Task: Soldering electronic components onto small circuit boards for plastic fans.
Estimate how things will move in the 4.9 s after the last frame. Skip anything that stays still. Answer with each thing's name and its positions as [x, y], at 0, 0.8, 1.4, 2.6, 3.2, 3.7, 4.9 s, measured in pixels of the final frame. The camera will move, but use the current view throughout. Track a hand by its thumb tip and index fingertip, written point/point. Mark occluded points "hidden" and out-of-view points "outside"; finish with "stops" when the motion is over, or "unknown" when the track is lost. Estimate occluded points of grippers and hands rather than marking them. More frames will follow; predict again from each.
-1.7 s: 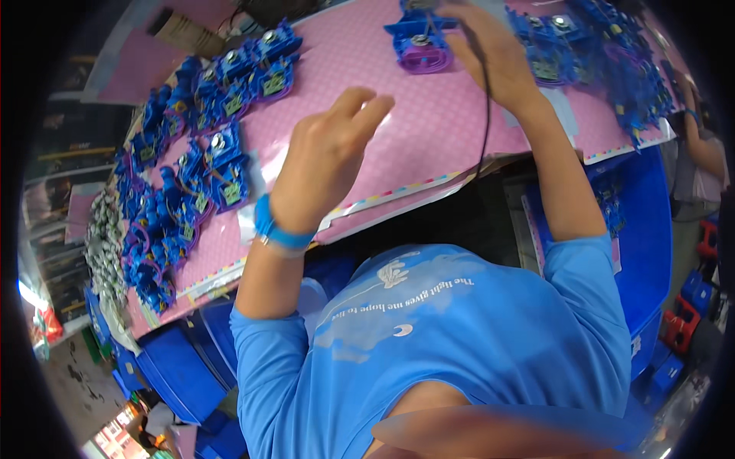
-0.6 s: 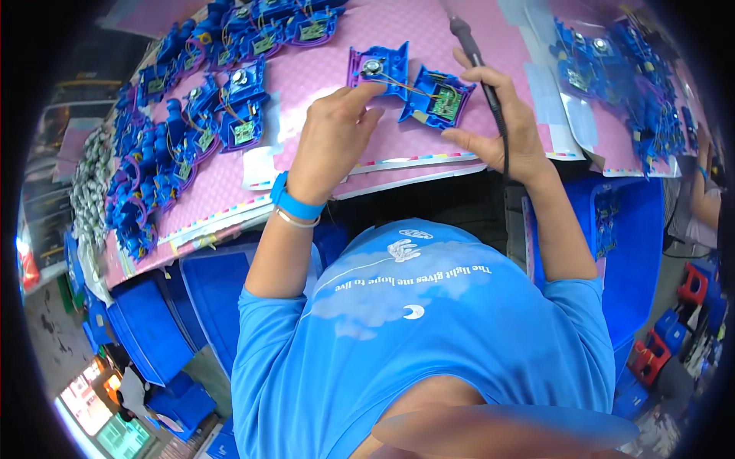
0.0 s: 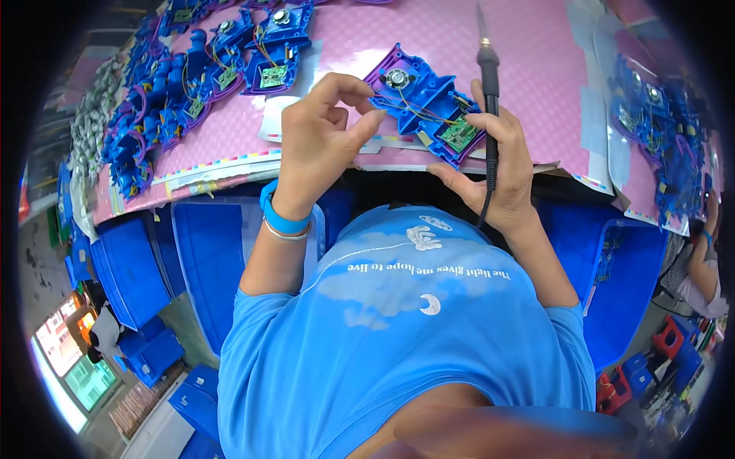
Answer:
black soldering iron: [489, 86] [515, 83] [452, 65] [467, 112] [511, 101] [510, 109] [460, 117]
thin solder wire: hidden hidden hidden [372, 84] [403, 63] hidden [378, 90]
blue fan housing with circuit board: [427, 106] [440, 94] [421, 91] [424, 104] stops
left hand: [374, 117]/[371, 96] [404, 90]/[408, 75] [422, 188]/[429, 90] [362, 105]/[356, 103] [402, 70]/[398, 64] [377, 84]/[373, 79] [375, 107]/[368, 103]
right hand: [437, 167]/[473, 118] [456, 162]/[497, 123] [436, 150]/[455, 116] [498, 173]/[488, 150] [549, 167]/[536, 135] [547, 179]/[534, 143] [495, 172]/[485, 146]

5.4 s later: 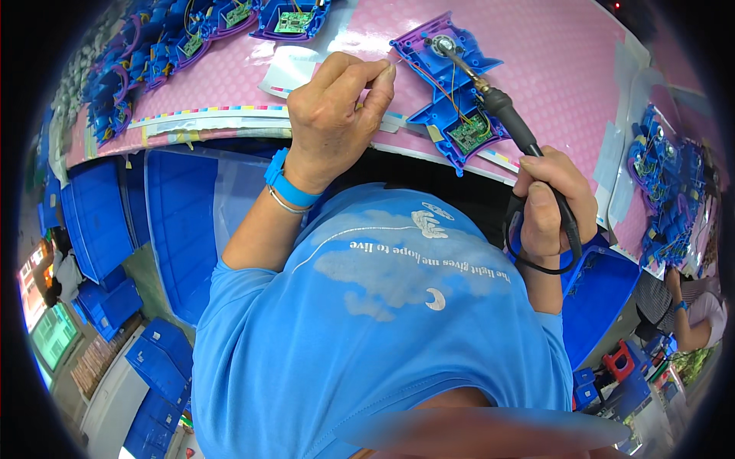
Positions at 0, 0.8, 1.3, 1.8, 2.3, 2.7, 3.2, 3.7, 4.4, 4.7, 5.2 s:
black soldering iron: [509, 117] [486, 106] [486, 107] [491, 106] [489, 105] [493, 105] [495, 108] [503, 112] [515, 121] [507, 117] [516, 118]
thin solder wire: [407, 57] [406, 57] [405, 74] [419, 88] [418, 89] [419, 85] [416, 85] [419, 89] [437, 102] [436, 97] [436, 95]
left hand: [390, 77]/[386, 70] [396, 76]/[389, 70] [396, 76]/[403, 53] [401, 81]/[409, 68] [404, 81]/[410, 68] [401, 79]/[409, 67] [398, 78]/[407, 68] [399, 83]/[406, 70] [422, 92]/[438, 77] stops
right hand: [532, 189]/[529, 161] [511, 166]/[509, 142] [512, 166]/[509, 142] [521, 163]/[514, 138] [522, 164]/[515, 139] [527, 169]/[518, 135] [527, 171]/[519, 137] [533, 180]/[524, 143] [544, 191]/[535, 153] [536, 181]/[528, 150] [544, 190]/[535, 152]

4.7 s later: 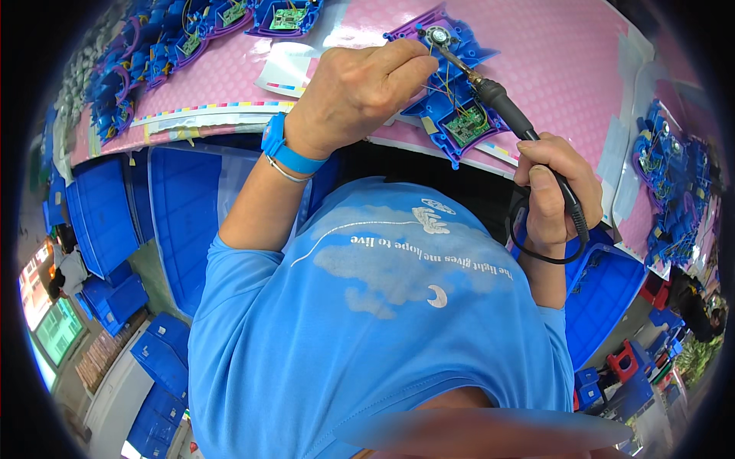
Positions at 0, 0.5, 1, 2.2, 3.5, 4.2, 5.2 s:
black soldering iron: [503, 108] [512, 108] [513, 108] [578, 92] [635, 100] [488, 37] [436, 22]
thin solder wire: [432, 90] [431, 87] [432, 87] hidden [628, 126] [522, 83] hidden
blue fan housing with circuit board: hidden hidden hidden [678, 190] [625, 125] [561, 88] [517, 70]
bunch of blue fan housings: hidden hidden hidden [695, 245] [655, 178] [612, 122] [586, 98]
bunch of blue fan housings: hidden hidden hidden hidden [692, 157] [692, 157] [659, 120]
left hand: [419, 82]/[433, 63] [421, 82]/[434, 64] [424, 83]/[437, 66] [475, 111]/[485, 79] [629, 131]/[630, 126] [512, 85]/[520, 76] [468, 63]/[483, 50]
right hand: [534, 173]/[525, 141] [542, 183]/[533, 143] [543, 183]/[535, 141] [537, 153]/[563, 128] [681, 187]/[684, 191] [642, 128]/[651, 132] [671, 124]/[690, 124]

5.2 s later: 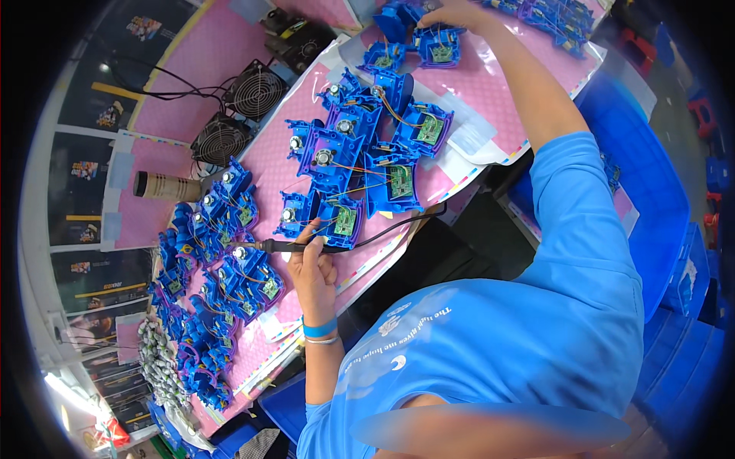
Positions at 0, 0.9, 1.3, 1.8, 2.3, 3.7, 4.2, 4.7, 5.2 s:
black soldering iron: [285, 246] [279, 261] [280, 263] [284, 265] [282, 281] [278, 275] [285, 255] [307, 244] [300, 257]
bunch of blue fan housings: [416, 40] [404, 92] [404, 92] [404, 92] [404, 92] [404, 92] [404, 92] hidden hidden
bunch of blue fan housings: [563, 23] [556, 28] [540, 45] [457, 69] [459, 87] [459, 87] [459, 87] hidden hidden
bunch of blue fan housings: hidden outside outside outside outside [496, 48] [496, 48] hidden hidden
blue fan housing with circuit board: hidden hidden hidden outside outside outside [474, 12] [413, 149] [413, 149]
left hand: [318, 239]/[317, 220] [308, 255]/[307, 237] [303, 260]/[302, 242] [300, 262]/[298, 244] [310, 281]/[307, 271] [294, 273]/[291, 262] [315, 252]/[316, 230] [349, 275]/[350, 247] [246, 283]/[255, 267]
right hand: [417, 24]/outside outside [537, 13]/[545, 6] [461, 35]/[455, 20] outside [546, 3]/outside [476, 11]/outside [375, 225]/[334, 235] [327, 290]/[315, 281]

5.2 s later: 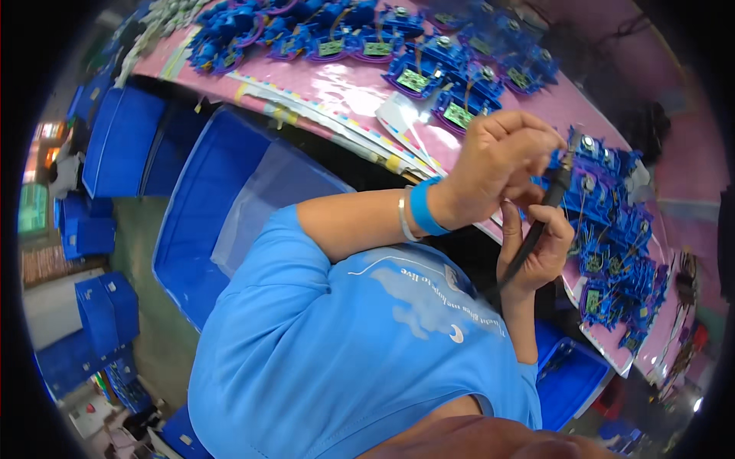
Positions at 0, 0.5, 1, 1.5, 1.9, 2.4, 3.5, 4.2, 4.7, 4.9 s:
black soldering iron: [555, 193] [555, 210] [599, 252] [592, 249] [609, 242] [603, 208] [599, 245] [598, 242] [608, 243] [608, 218]
thin solder wire: hidden [522, 203] [515, 251] [509, 251] [504, 245] [498, 236] [514, 257] [519, 252] [524, 251] [513, 240]
blue fan housing with circuit board: [469, 98] [469, 98] [469, 97] [473, 106] [274, 170] [328, 219] [333, 203] stops
blue fan housing with circuit board: [425, 67] [425, 67] [445, 49] [424, 96] [238, 178] [309, 228] [317, 223] stops
pair of blue fan housings: [356, 34] [356, 34] [356, 34] [356, 34] hidden hidden [407, 50] [428, 75] [282, 140] [247, 198]
left hand: [545, 135]/[558, 147] [545, 157]/[578, 130] [453, 81]/[462, 70] [467, 94]/[467, 89] [254, 147]/[254, 134] [320, 224]/[318, 222] [391, 37]/[407, 36] [421, 63]/[427, 56] [270, 114]/[271, 101] [242, 206]/[239, 201]
right hand: [507, 210]/[533, 209] [518, 207]/[543, 216] [554, 237]/[582, 257] [547, 237]/[575, 254] [580, 222]/[604, 243] [575, 203]/[598, 220] [566, 242]/[587, 254] [562, 240]/[584, 250] [579, 232]/[600, 247] [583, 213]/[599, 228]

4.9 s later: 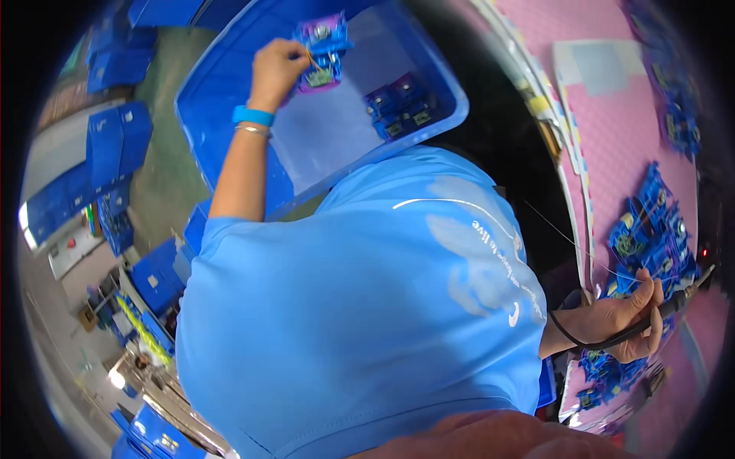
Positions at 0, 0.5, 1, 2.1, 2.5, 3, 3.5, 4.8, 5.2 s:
black soldering iron: [666, 308] [678, 292] [659, 298] [656, 295] [655, 297] [650, 309] [647, 310] [658, 313] [677, 293]
thin solder wire: [588, 255] [597, 248] [575, 244] [586, 258] [584, 262] [586, 266] [585, 267] [581, 265] [585, 242]
pair of blue fan housings: [319, 52] [356, 130] [349, 128] stops
pair of blue fan housings: hidden hidden outside outside [573, 22] [586, 31] [576, 21] [468, 4] [279, 67]
left hand: [306, 59]/[304, 53] [345, 134]/[347, 129] unknown
right hand: [654, 285]/[655, 308] [660, 271]/[666, 297] [641, 275]/[649, 295] [632, 277]/[641, 294] [631, 277]/[641, 296] [628, 282]/[637, 307] [626, 284]/[635, 308] [637, 288]/[645, 310] [662, 273]/[667, 295]

